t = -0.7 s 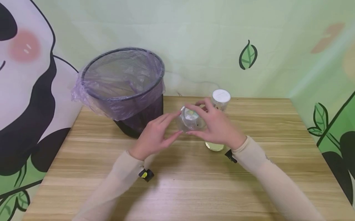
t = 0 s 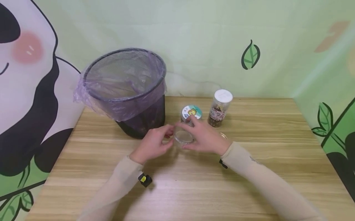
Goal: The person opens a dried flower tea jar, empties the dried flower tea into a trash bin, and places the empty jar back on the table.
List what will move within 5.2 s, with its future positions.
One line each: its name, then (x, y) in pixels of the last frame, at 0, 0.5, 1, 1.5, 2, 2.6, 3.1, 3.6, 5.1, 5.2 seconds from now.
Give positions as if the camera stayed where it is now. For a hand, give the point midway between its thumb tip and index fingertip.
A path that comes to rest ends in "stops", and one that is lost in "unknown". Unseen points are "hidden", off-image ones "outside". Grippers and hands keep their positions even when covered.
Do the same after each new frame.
small clear empty jar: (184, 136) (177, 140) stops
large clear plastic tea jar: (191, 121) (191, 121) (191, 121) (191, 121) (191, 121) (189, 121) (190, 119) (191, 124) (194, 131) (194, 131)
jar lid with white and teal cartoon label: (192, 113) (192, 113) (192, 113) (192, 113) (192, 114) (191, 114) (193, 111) (194, 118) (197, 124) (196, 124)
left hand: (173, 132) (167, 137) (165, 138) (164, 128) (181, 117) (185, 118) (191, 114) (195, 122) (196, 131) (196, 131)
right hand: (177, 134) (171, 138) (169, 138) (173, 131) (181, 109) (182, 112) (181, 111) (182, 117) (187, 126) (187, 127)

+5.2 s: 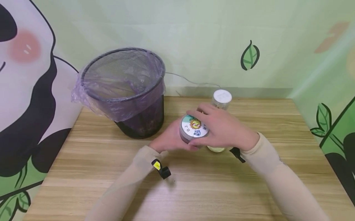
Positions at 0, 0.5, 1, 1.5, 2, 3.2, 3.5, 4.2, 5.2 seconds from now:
large clear plastic tea jar: (192, 131) (194, 131) (195, 132) (195, 133) (197, 134) (198, 136) (198, 136) (199, 142) (199, 137)
jar lid with white and teal cartoon label: (195, 125) (197, 124) (197, 124) (198, 127) (201, 128) (203, 131) (202, 131) (205, 138) (212, 131)
left hand: (194, 131) (197, 130) (197, 131) (198, 132) (199, 131) (199, 134) (199, 134) (199, 142) (201, 137)
right hand: (186, 128) (188, 126) (189, 127) (189, 129) (190, 129) (191, 130) (191, 132) (196, 140) (201, 132)

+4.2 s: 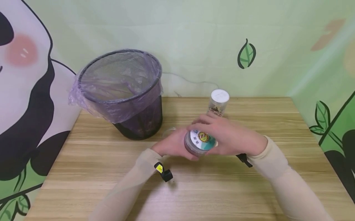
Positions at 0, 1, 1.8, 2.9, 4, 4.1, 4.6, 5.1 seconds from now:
large clear plastic tea jar: (197, 142) (197, 137) (201, 135) (206, 135) (206, 136) (206, 136) (197, 123) (159, 93)
jar lid with white and teal cartoon label: (202, 138) (209, 130) (231, 115) (247, 122) (240, 132) (240, 132) (241, 132) hidden
left hand: (197, 142) (199, 137) (201, 136) (206, 135) (205, 136) (205, 136) (195, 123) (165, 96)
right hand: (193, 140) (199, 132) (221, 115) (235, 119) (231, 130) (231, 130) (233, 105) (186, 91)

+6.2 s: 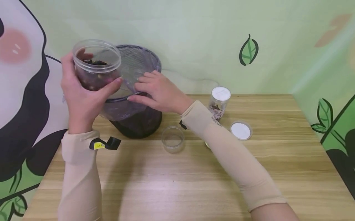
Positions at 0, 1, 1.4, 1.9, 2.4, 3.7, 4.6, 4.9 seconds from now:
large clear plastic tea jar: (97, 66) (103, 71) (106, 72) (106, 74) (107, 75) stops
left hand: (108, 67) (109, 72) (113, 75) (114, 77) (113, 77) (115, 78) (115, 78) (112, 78)

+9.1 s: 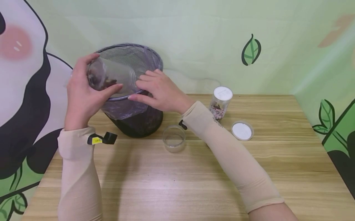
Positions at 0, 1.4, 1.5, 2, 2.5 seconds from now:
large clear plastic tea jar: (112, 76) (111, 76) (111, 75) (110, 75) (105, 70)
left hand: (113, 73) (115, 73) (115, 73) (113, 72) (106, 67)

